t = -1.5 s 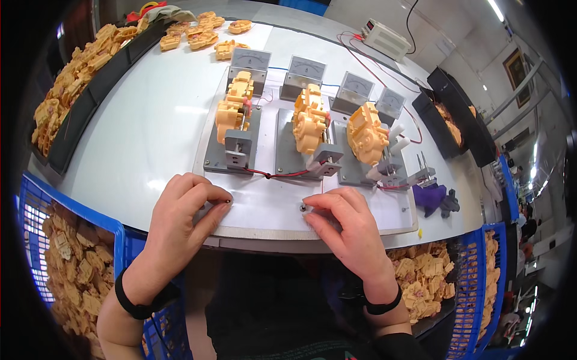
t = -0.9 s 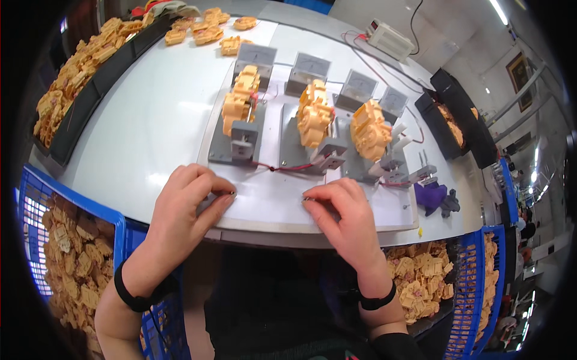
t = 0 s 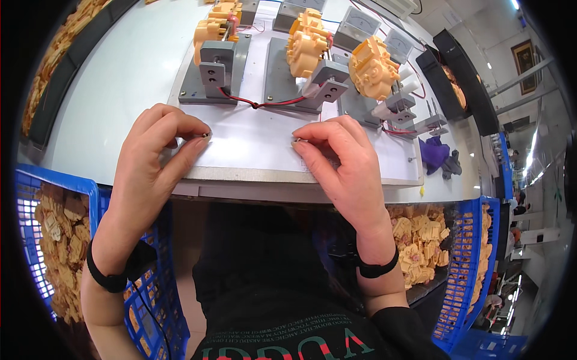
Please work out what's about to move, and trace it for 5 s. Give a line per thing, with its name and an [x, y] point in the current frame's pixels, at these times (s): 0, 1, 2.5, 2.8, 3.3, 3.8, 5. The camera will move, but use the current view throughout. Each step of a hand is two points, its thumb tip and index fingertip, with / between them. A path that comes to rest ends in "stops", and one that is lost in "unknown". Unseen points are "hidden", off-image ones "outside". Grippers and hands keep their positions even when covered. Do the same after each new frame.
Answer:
right hand: [298, 147]/[304, 138] [298, 151]/[301, 140] [344, 139]/[336, 131] [352, 138]/[341, 129] [185, 308]/[150, 213] [140, 316]/[120, 213] unknown

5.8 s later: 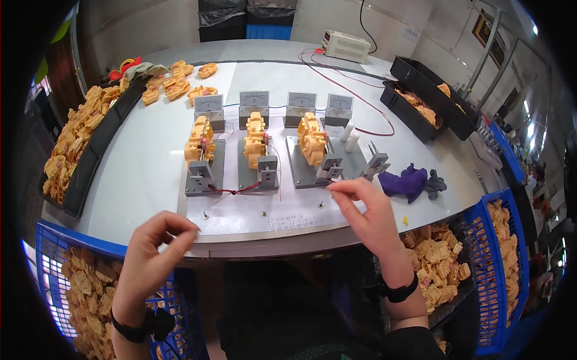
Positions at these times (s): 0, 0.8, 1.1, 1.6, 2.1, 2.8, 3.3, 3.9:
left hand: [190, 237]/[192, 234] [207, 225]/[201, 218] [206, 226]/[201, 218] [204, 225]/[199, 217] [211, 227]/[206, 218] [214, 224]/[213, 218] stops
right hand: [338, 194]/[336, 186] [326, 212]/[325, 204] [324, 213]/[324, 202] [322, 213]/[322, 203] [325, 218]/[324, 207] [284, 221]/[280, 210] [278, 219]/[277, 210] [278, 218]/[277, 210]

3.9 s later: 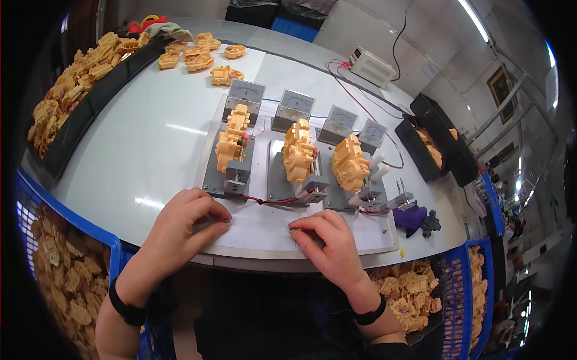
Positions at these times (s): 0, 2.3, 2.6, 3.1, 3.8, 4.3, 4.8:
right hand: [296, 235]/[296, 226] [294, 235]/[295, 227] [292, 235]/[294, 228] [294, 233]/[295, 226] [351, 232]/[354, 224] [357, 234]/[354, 228] [347, 235]/[348, 230]

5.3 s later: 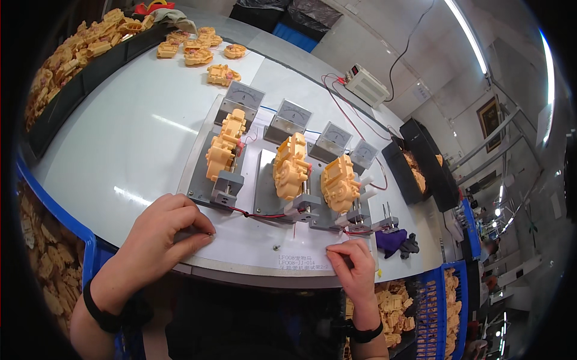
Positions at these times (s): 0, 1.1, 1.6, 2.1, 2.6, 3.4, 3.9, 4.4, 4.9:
left hand: [207, 240]/[205, 234] [206, 241]/[204, 234] [206, 242]/[204, 235] [205, 240]/[203, 234] [204, 240]/[202, 233] [192, 240]/[192, 233] [182, 240]/[182, 228] [189, 242]/[188, 232] [196, 245]/[196, 235]
right hand: [330, 254]/[332, 248] [328, 254]/[331, 248] [331, 249]/[333, 246] [326, 253]/[330, 249] [325, 254]/[330, 248] [320, 256]/[327, 249] [330, 257]/[335, 250] [282, 282]/[290, 264] [266, 261]/[267, 247]

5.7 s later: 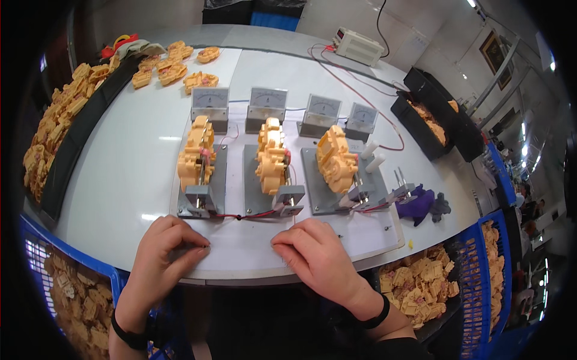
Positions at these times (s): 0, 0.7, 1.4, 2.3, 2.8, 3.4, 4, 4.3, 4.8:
left hand: [203, 255]/[201, 246] [203, 252]/[201, 243] [201, 252]/[200, 245] [199, 249]/[198, 244] [198, 250]/[195, 244] [174, 249]/[175, 240] [171, 251]/[173, 244] [171, 250]/[172, 243] [173, 259]/[172, 252]
right hand: [277, 250]/[278, 242] [280, 243]/[280, 238] [279, 243]/[280, 237] [276, 247]/[278, 241] [295, 252]/[297, 237] [326, 246]/[331, 236] [325, 246]/[331, 237] [324, 242]/[330, 235] [331, 245]/[334, 237]

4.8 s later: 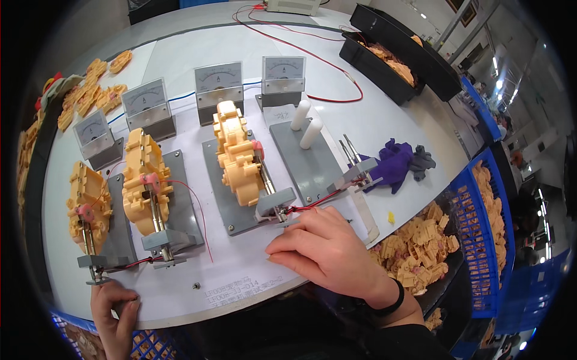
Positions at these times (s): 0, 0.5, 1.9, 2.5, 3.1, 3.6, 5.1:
left hand: [132, 304]/[127, 298] [134, 304]/[129, 298] [151, 302]/[142, 295] [151, 304]/[143, 297] [142, 303]/[136, 297] [135, 294]/[130, 287] [227, 159]/[249, 131]
right hand: [274, 261]/[274, 251] [278, 260]/[279, 249] [303, 253]/[300, 239] [298, 253]/[298, 243] [279, 259]/[281, 252] [272, 259]/[276, 248] [266, 240]/[276, 214]

